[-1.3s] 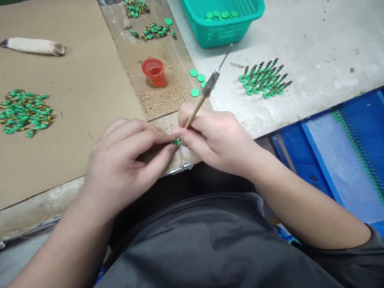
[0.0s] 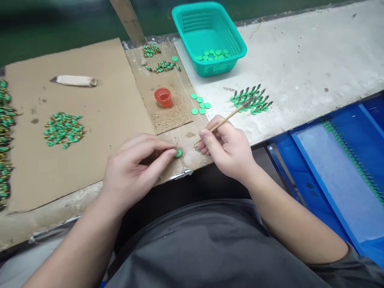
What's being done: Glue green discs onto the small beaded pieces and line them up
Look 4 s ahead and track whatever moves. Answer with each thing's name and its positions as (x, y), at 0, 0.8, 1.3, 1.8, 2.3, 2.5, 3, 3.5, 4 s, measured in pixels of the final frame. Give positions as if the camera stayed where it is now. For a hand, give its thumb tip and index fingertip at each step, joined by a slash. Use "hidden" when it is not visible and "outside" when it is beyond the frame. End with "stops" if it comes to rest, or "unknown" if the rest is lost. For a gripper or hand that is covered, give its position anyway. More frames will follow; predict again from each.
thin wooden glue applicator: (225, 121) (219, 130) (224, 127) (218, 131) (220, 138) (220, 137) (215, 135) (224, 128) (284, 158)
beaded piece with green disc: (178, 153) (131, 180) (173, 160) (189, 152) (190, 154) (190, 152) (190, 154) (188, 153) (209, 136)
left hand: (173, 152)/(175, 155) (126, 156)/(127, 183) (177, 147)/(183, 152) (183, 156)/(188, 150) (185, 155)/(188, 156) (184, 155)/(187, 156) (184, 155)/(186, 158) (182, 155)/(188, 152) (207, 134)/(203, 139)
right hand: (197, 131)/(205, 143) (192, 135)/(201, 150) (199, 130)/(205, 144) (195, 142)/(201, 152) (189, 150)/(195, 158) (189, 150)/(195, 159) (186, 150)/(193, 158) (196, 142)/(203, 152) (257, 156)/(251, 167)

